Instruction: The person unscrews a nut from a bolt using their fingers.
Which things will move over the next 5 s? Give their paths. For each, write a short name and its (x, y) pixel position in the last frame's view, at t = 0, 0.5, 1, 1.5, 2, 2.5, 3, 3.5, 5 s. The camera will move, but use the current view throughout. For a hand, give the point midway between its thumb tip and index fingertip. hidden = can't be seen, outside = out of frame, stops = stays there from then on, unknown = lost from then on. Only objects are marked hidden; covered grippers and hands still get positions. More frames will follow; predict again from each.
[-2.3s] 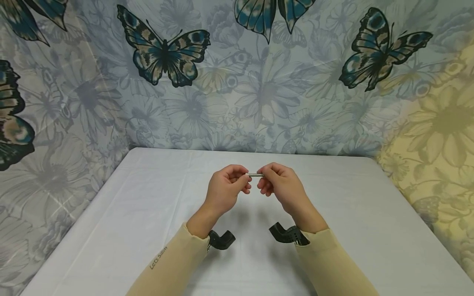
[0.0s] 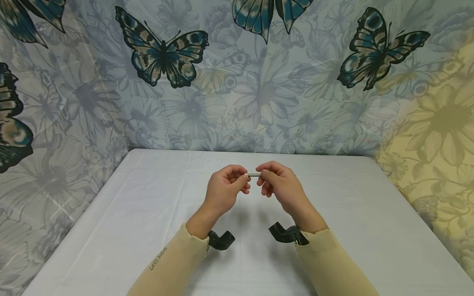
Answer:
silver metal bolt: (253, 174) (254, 174) (254, 174) (254, 174) (254, 174) (254, 174) (253, 174) (253, 173) (242, 192)
small metal nut: hidden hidden (264, 174) (264, 174) (264, 174) (264, 173) (263, 173) (264, 173) (271, 195)
left hand: (255, 176) (256, 176) (255, 176) (256, 176) (256, 176) (256, 176) (254, 176) (253, 174) (243, 191)
right hand: (265, 171) (265, 171) (266, 171) (266, 171) (268, 171) (268, 171) (267, 173) (267, 174) (280, 194)

